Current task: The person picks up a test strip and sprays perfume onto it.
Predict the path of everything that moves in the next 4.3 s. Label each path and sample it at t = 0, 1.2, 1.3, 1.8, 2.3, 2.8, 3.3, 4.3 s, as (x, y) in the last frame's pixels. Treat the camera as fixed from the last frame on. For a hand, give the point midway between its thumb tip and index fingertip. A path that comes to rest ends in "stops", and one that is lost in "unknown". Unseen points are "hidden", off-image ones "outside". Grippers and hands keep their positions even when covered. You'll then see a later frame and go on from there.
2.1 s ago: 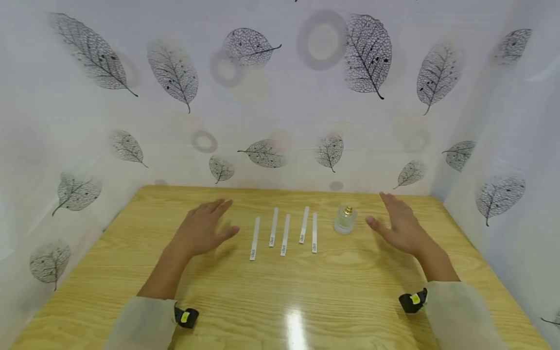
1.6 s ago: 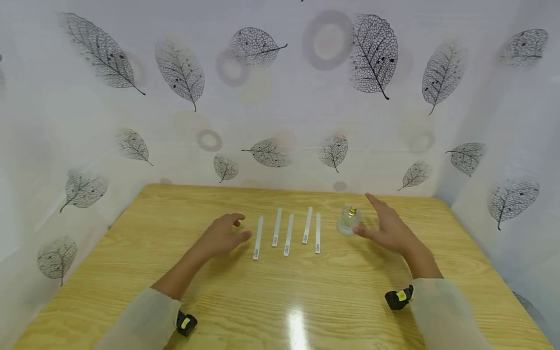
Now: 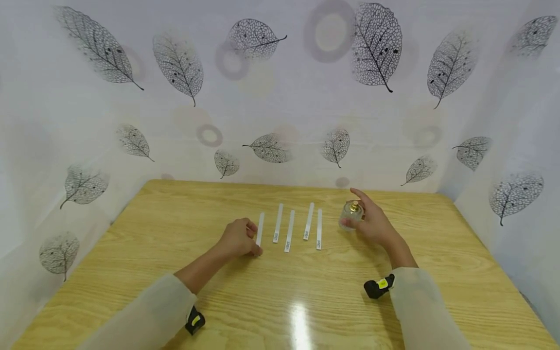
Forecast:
glass perfume bottle: (352, 216) (351, 216) (351, 216) (353, 207) (353, 196) (344, 193) (338, 192) (330, 195)
white paper test strip: (260, 233) (260, 233) (259, 233) (262, 235) (257, 223) (260, 210) (284, 198) (299, 200)
left hand: (259, 244) (258, 244) (258, 245) (258, 249) (253, 236) (259, 221) (281, 210) (297, 212)
right hand: (347, 204) (345, 205) (346, 204) (346, 194) (348, 182) (339, 186) (334, 187) (326, 190)

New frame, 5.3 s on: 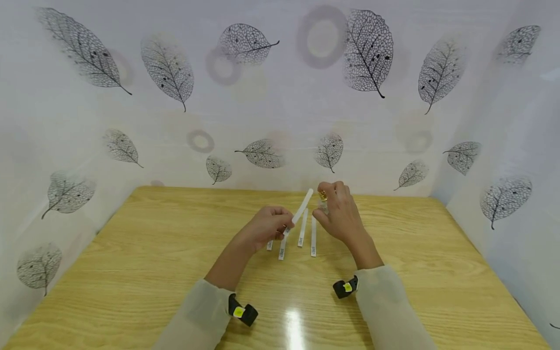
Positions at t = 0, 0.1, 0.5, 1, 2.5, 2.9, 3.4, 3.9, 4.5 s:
white paper test strip: (299, 211) (300, 211) (303, 214) (303, 214) (303, 216) (303, 216) (303, 217) (296, 213) (271, 206)
left hand: (293, 222) (293, 222) (295, 222) (295, 222) (296, 225) (296, 225) (296, 224) (291, 219) (267, 215)

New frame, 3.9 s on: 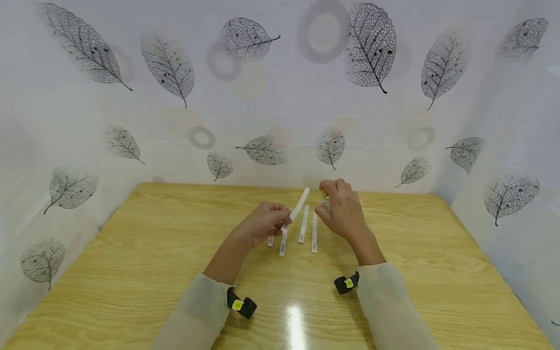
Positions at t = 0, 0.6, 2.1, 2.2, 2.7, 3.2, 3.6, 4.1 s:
white paper test strip: (296, 210) (271, 206) (257, 213) stops
white paper test strip: (270, 240) (270, 240) (270, 240) (270, 240) (270, 240) (270, 240) (270, 240) (278, 231)
left hand: (291, 216) (268, 211) (251, 220) (251, 220) (249, 222) (262, 237) (269, 243) (269, 245)

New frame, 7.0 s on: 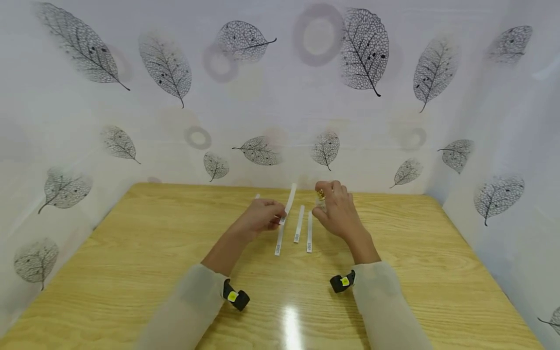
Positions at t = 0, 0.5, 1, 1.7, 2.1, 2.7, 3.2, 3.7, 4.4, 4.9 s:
white paper test strip: (289, 204) (300, 205) (306, 209) stops
left hand: (285, 212) (294, 216) (297, 220) stops

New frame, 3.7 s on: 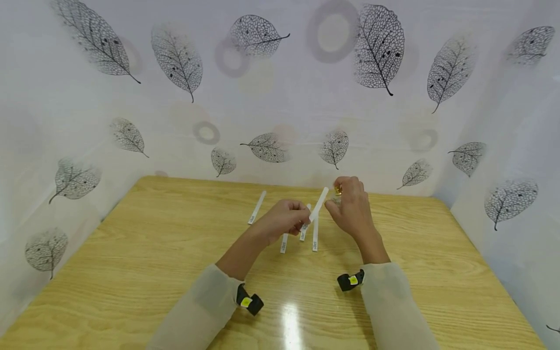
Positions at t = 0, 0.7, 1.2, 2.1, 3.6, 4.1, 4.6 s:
white paper test strip: (317, 208) (316, 209) (317, 209) (316, 209) (284, 203) (278, 205) (274, 208)
left hand: (308, 219) (309, 219) (310, 219) (309, 218) (280, 210) (271, 213) (267, 217)

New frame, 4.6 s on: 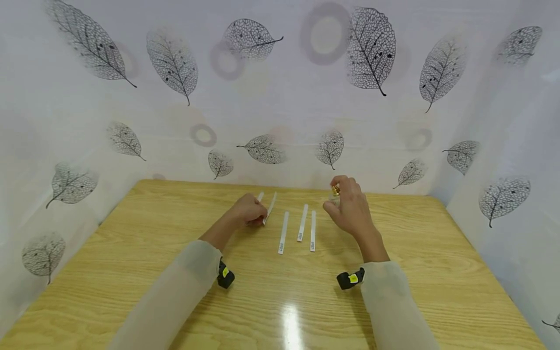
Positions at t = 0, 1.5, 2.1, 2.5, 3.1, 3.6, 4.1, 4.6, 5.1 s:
white paper test strip: (283, 232) (283, 232) (283, 232) (283, 232) (288, 233) (285, 233) (288, 228) (290, 217) (292, 201)
left hand: (264, 218) (264, 223) (272, 238) (277, 245) (281, 251) (276, 248) (276, 241) (279, 229) (283, 213)

